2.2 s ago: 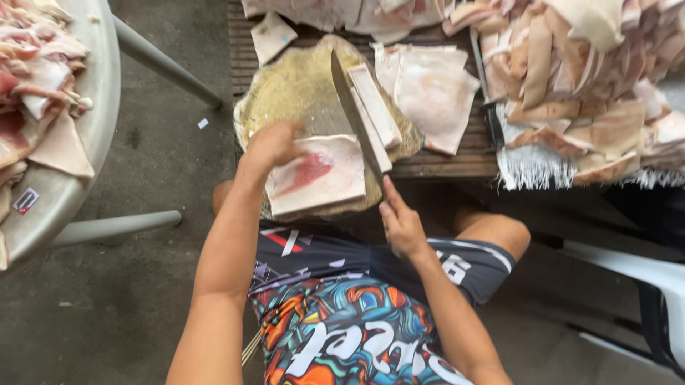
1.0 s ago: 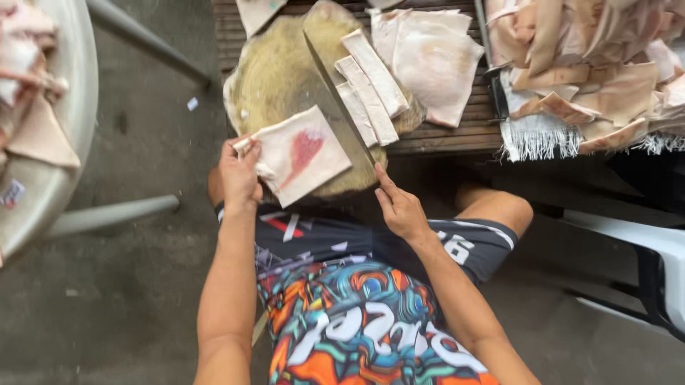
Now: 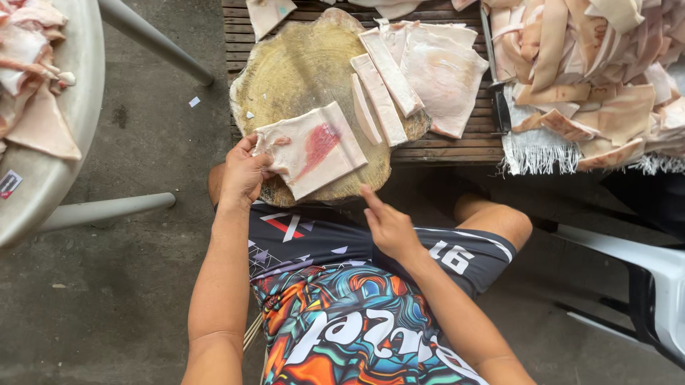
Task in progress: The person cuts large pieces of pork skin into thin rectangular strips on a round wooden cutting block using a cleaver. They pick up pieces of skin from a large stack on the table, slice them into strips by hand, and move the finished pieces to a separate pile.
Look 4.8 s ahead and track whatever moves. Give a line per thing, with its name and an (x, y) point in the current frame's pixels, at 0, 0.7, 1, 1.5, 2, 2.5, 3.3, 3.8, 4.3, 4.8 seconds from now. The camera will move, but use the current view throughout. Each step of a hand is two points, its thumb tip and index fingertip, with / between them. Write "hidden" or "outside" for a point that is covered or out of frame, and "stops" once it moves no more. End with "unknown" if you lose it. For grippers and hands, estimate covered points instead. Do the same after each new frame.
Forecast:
long steel cleaver: (330, 126) (348, 132) (351, 127) (351, 129) (338, 110) (345, 97) (310, 108) (430, 116) (319, 91) (309, 124)
pork skin piece with red patch: (310, 149) (296, 155) (291, 150) (310, 157) (317, 144) (315, 150) (313, 154) (315, 156) (315, 154) (310, 147)
left hand: (271, 161)/(265, 138) (257, 164)/(261, 149) (247, 140)/(248, 131) (302, 140)/(298, 136) (298, 179)/(300, 185) (301, 183)/(301, 188) (300, 167)/(299, 168) (297, 167)/(296, 169) (296, 163)/(297, 167) (300, 162)/(298, 163)
right hand: (369, 216)/(366, 189) (374, 211)/(387, 173) (373, 210)/(388, 171) (378, 204)/(387, 171) (374, 214)/(376, 184) (392, 234)/(396, 199) (362, 210)/(359, 181) (404, 246)/(419, 233) (376, 204)/(375, 170) (354, 205)/(352, 174)

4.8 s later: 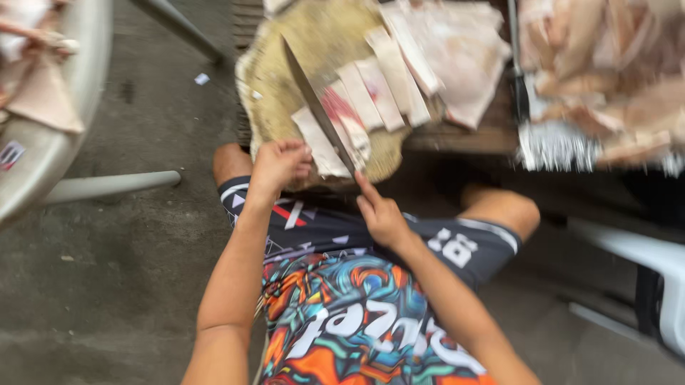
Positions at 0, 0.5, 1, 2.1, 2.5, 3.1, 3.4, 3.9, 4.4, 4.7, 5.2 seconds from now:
long steel cleaver: (323, 120) (372, 98) (454, 82) (454, 97) (442, 108) (409, 114) (413, 118) (411, 115) (400, 112) (397, 99) (446, 72)
pork skin piece with red patch: (321, 142) (331, 114) hidden hidden hidden hidden hidden hidden hidden hidden hidden
bunch of pork skin strips: (380, 88) (380, 88) (398, 114) (378, 118) (358, 133) (353, 129) (371, 118) (380, 120) (371, 100) (385, 84) (426, 39)
left hand: (310, 158)/(308, 158) (334, 123)/(342, 114) (389, 91)/(413, 79) (375, 151)/(405, 107) (377, 152)/(387, 91) (335, 175)/(389, 121) (341, 154)/(388, 108) (351, 137)/(378, 98) (348, 128)/(357, 97) (360, 117)/(371, 89) (407, 94)/(408, 77)
right hand: (363, 204)/(364, 173) (393, 198)/(400, 165) (444, 171)/(462, 140) (443, 174)/(460, 145) (436, 183)/(448, 154) (423, 178)/(427, 151) (423, 183)/(427, 157) (420, 178)/(424, 153) (405, 185)/(412, 157) (407, 180)/(413, 155) (456, 162)/(462, 135)

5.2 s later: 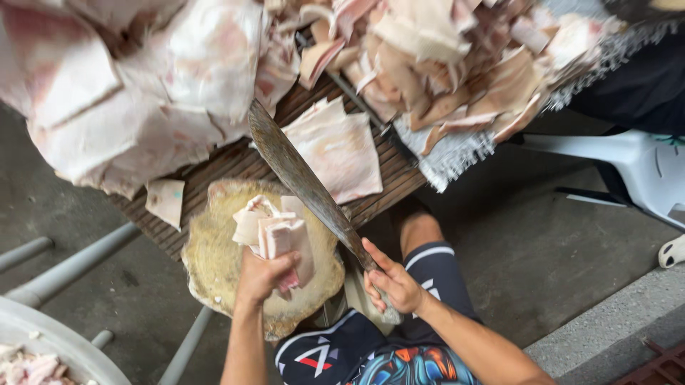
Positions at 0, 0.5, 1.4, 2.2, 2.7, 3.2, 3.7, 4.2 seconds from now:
long steel cleaver: (312, 195) (547, 8) (376, 95) (323, 231) (335, 268) (313, 310) (302, 311) (298, 308)
bunch of pork skin strips: (273, 235) outside hidden hidden hidden hidden hidden hidden
square pale pork skin sheet: (338, 155) (338, 155) (344, 173) (294, 300) (298, 297) (297, 282) (289, 282) (291, 285)
left hand: (296, 255)/(287, 225) (527, 8)/outside (332, 190)/(334, 185) (303, 323)/(306, 306) (278, 322)/(269, 306) (281, 311)/(269, 293) (272, 312)/(259, 296) (265, 309)/(259, 294)
right hand: (373, 277)/(364, 241) (537, 144)/(568, 97) (397, 180)/(404, 142) (375, 271)/(363, 240) (396, 317)/(382, 288) (385, 340)/(369, 325) (379, 338)/(363, 334) (379, 342)/(365, 335)

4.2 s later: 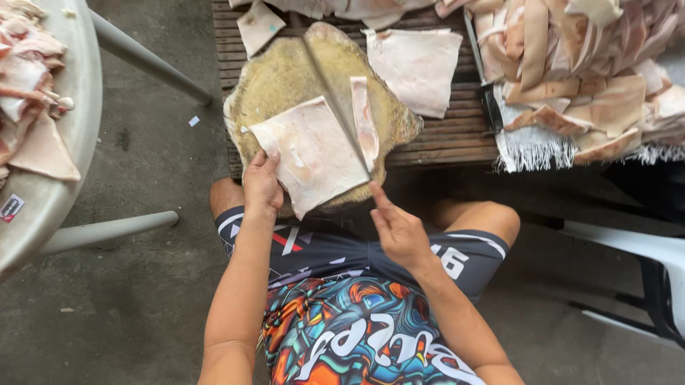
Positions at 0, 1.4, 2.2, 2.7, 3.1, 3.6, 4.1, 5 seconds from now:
long steel cleaver: (340, 115) (365, 128) (354, 104) (348, 125) (310, 132) (318, 125) (350, 111) (298, 145)
square pale pork skin sheet: (310, 156) (312, 174) (306, 160) (300, 177) (292, 174) (301, 168) (292, 172) (290, 175)
bunch of pale pork skin strips: (364, 120) (383, 122) (380, 103) (370, 127) (333, 134) stops
left hand: (279, 152)/(280, 142) (297, 153)/(288, 134) (258, 170)/(256, 157) (262, 167)/(259, 161) (261, 166)/(259, 156) (261, 165)/(261, 159) (260, 168)/(260, 160) (275, 168)/(274, 158)
right hand: (374, 215)/(375, 185) (387, 207)/(389, 177) (395, 238)/(405, 213) (378, 211)/(380, 179) (350, 217)/(346, 187) (366, 226)/(362, 200) (375, 242)/(379, 221) (345, 225)/(341, 197)

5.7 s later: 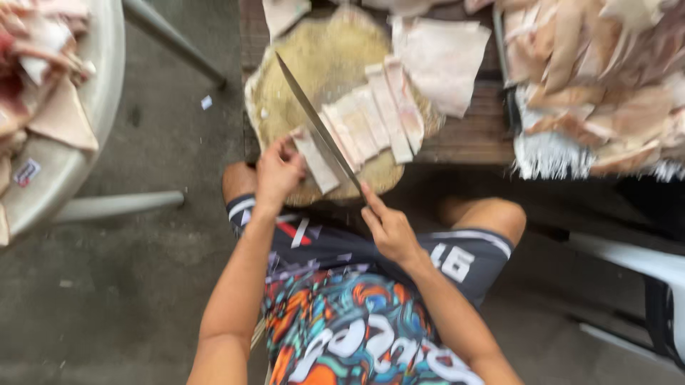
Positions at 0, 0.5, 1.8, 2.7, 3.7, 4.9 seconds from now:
long steel cleaver: (321, 130) (489, 105) (553, 42) (520, 49) (414, 116) (408, 126)
bunch of pale pork skin strips: (372, 118) (415, 116) outside hidden hidden hidden
pork skin sheet with red number stamp: (441, 63) (441, 63) (441, 63) (436, 81) (339, 123) (338, 126)
left hand: (298, 153)/(289, 133) (352, 157)/(424, 133) (544, 50)/(526, 50) (420, 82)/(424, 66) (301, 172)/(310, 156) (303, 115)/(309, 112)
right hand: (368, 213)/(369, 182) (455, 196)/(481, 170) (539, 147)/(565, 118) (510, 130)/(527, 107) (409, 195)/(427, 164) (410, 187)/(424, 157)

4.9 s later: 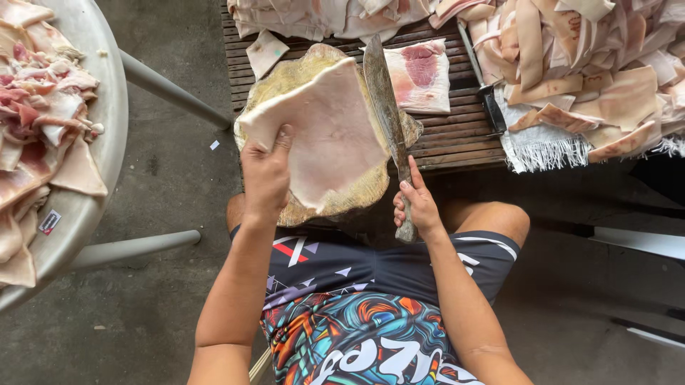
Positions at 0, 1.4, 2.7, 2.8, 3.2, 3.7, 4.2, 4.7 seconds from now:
long steel cleaver: (391, 128) (341, 129) (383, 97) (357, 97) (342, 126) (357, 140) (317, 107) (326, 121)
pork skin sheet with red number stamp: (319, 134) (316, 154) (310, 151) (311, 148) (300, 153) (305, 161) (307, 162) (311, 167)
few white pork skin strips: hidden hidden (338, 116) (338, 116) (355, 123) (360, 116) (360, 116) (348, 118)
left hand: (289, 130)/(294, 127) (282, 143)/(272, 129) (281, 140)/(275, 125) (280, 139)/(276, 123) (272, 141)/(263, 129) (300, 142)/(289, 118) (273, 166)/(279, 162) (283, 160)/(288, 157)
right hand: (402, 183)/(411, 155) (376, 205)/(376, 176) (394, 228)/(401, 204) (377, 215)/(376, 195) (381, 201)/(380, 173) (388, 204)/(389, 173) (375, 233)/(381, 204) (366, 194)/(363, 163)

